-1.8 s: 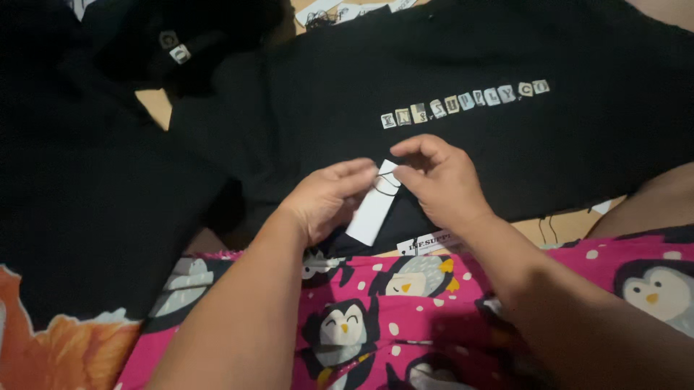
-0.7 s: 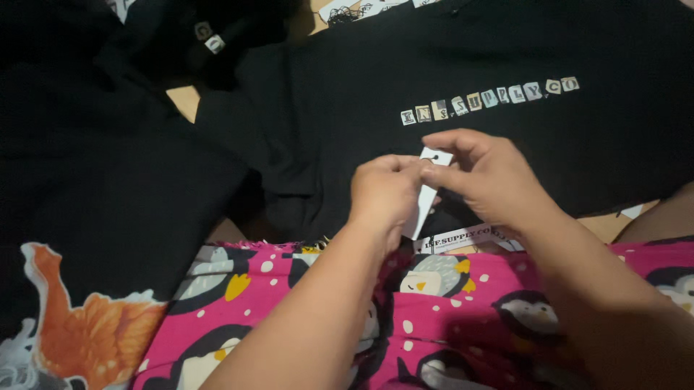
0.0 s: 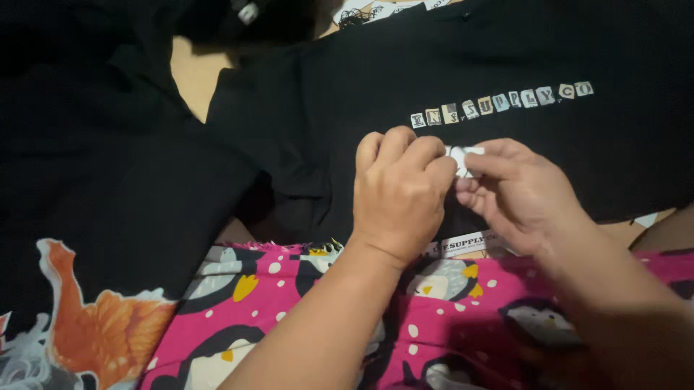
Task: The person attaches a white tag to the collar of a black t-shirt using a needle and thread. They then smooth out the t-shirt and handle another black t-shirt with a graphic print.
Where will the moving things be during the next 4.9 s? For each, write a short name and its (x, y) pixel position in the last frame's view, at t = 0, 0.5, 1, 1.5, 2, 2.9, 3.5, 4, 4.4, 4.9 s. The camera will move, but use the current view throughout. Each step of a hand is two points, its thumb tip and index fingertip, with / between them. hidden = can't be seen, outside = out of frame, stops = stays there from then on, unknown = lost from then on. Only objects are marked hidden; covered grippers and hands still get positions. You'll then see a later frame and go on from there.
white hang tag with black string: (460, 163) (442, 172) (426, 152) (431, 150) (424, 152) (414, 177) (475, 190) (442, 191) (457, 183) (463, 188)
left hand: (437, 160)/(440, 178) (438, 182)/(443, 185) (414, 128)/(405, 141) (430, 150)/(428, 148) (410, 148)/(418, 150) (399, 183)/(421, 177) (434, 174)/(412, 127) (418, 155)/(426, 168) (467, 238)/(453, 170) (457, 226)/(453, 183)
right hand: (464, 154)/(475, 153) (436, 179)/(436, 154) (421, 158)/(423, 124) (432, 147)/(450, 118) (449, 133)/(453, 123) (447, 116)/(451, 109) (480, 120)/(475, 115) (468, 174)/(475, 192) (502, 109)/(501, 130) (502, 129)/(509, 106)

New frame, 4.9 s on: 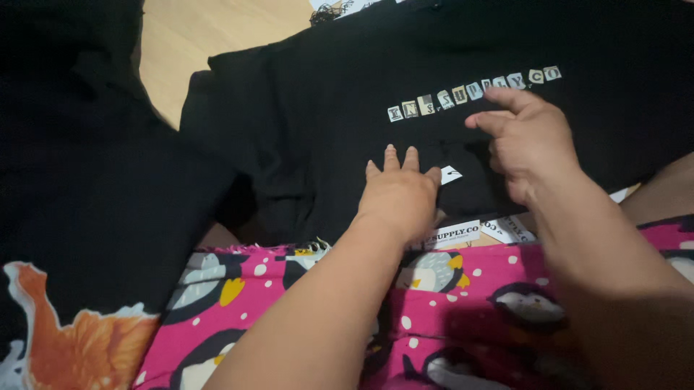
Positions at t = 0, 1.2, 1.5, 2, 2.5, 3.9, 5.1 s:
white hang tag with black string: (445, 177) (462, 119) (461, 133) (460, 149) (464, 151) (467, 184) (475, 176)
black t-shirt with cut-out lettering: (453, 112) (443, 102) (437, 119) (443, 139) (444, 134) (502, 112) (488, 107)
left hand: (441, 215)/(434, 173) (445, 82)/(423, 20) (443, 104)/(418, 43) (432, 69)/(424, 51) (440, 63)/(437, 69) (454, 141)/(448, 144) (471, 135)/(440, 121)
right hand: (477, 117)/(483, 93) (452, 22)/(447, 29) (453, 53)/(448, 64) (454, 66)/(446, 73) (461, 74)/(452, 72) (471, 143)/(469, 142) (483, 132)/(475, 127)

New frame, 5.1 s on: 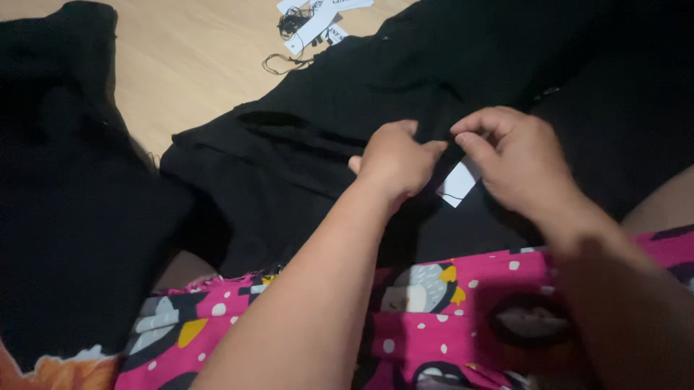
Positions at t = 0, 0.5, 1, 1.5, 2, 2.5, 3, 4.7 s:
black t-shirt with cut-out lettering: (461, 108) (454, 110) (454, 110) (453, 111) (449, 113) (453, 110) (451, 110) (445, 119)
left hand: (444, 141)/(416, 126) (441, 145)/(406, 134) (432, 148)/(429, 152) (430, 148)/(428, 151) (437, 147)/(410, 160) (430, 146)/(427, 150) (431, 147)/(430, 149) (417, 159)/(416, 152)
right hand: (465, 133)/(457, 128) (452, 141)/(445, 143) (449, 137)/(440, 133) (449, 148)/(441, 148) (439, 154)/(440, 153) (445, 149)/(438, 146) (442, 160)/(433, 147) outside

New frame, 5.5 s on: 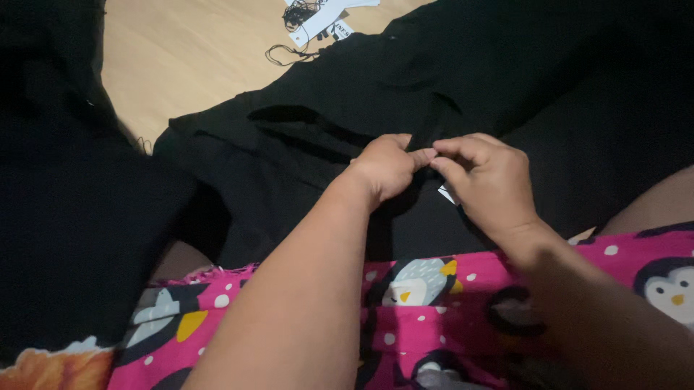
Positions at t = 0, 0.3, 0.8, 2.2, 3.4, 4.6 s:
left hand: (422, 142)/(420, 142) (417, 141)/(417, 145) (432, 146)/(427, 153) (438, 150)/(430, 152) (436, 157)/(409, 145) (424, 142)/(406, 139)
right hand: (439, 157)/(433, 143) (442, 159)/(439, 154) (452, 147)/(446, 146) (445, 151)/(439, 149) (439, 154)/(437, 150) (449, 141)/(439, 140)

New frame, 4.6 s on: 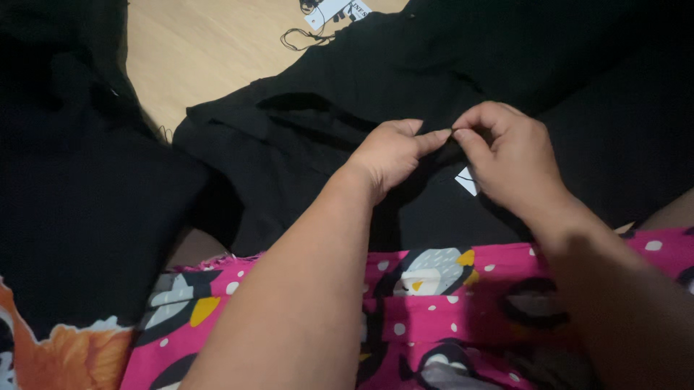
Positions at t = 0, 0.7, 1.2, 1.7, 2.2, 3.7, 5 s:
left hand: (441, 129)/(424, 125) (450, 135)/(429, 127) (454, 130)/(416, 142) (453, 137)/(433, 150) (452, 132)/(447, 140) (451, 130)/(451, 127) (455, 140)/(454, 134)
right hand: (468, 128)/(457, 126) (456, 142)/(453, 123) (461, 133)/(459, 129) (450, 138)/(447, 132) (457, 131)/(453, 119) (467, 126)/(462, 123) (467, 130)/(464, 133)

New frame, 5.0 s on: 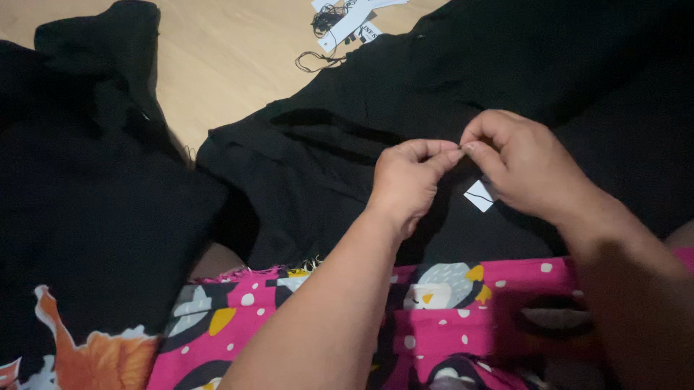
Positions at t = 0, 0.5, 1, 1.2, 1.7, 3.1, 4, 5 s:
left hand: (459, 154)/(458, 149) (463, 167)/(469, 157) (470, 151)/(470, 142) (469, 160)/(471, 150) (472, 150)/(476, 154) (465, 164)/(459, 139) (453, 150)/(443, 128) (458, 158)/(451, 130)
right hand: (471, 145)/(468, 147) (477, 157)/(471, 150) (484, 157)/(480, 145) (483, 147)/(480, 150) (475, 151)/(468, 146) (480, 155)/(476, 153) (472, 150)/(464, 147) (461, 165)/(453, 151)

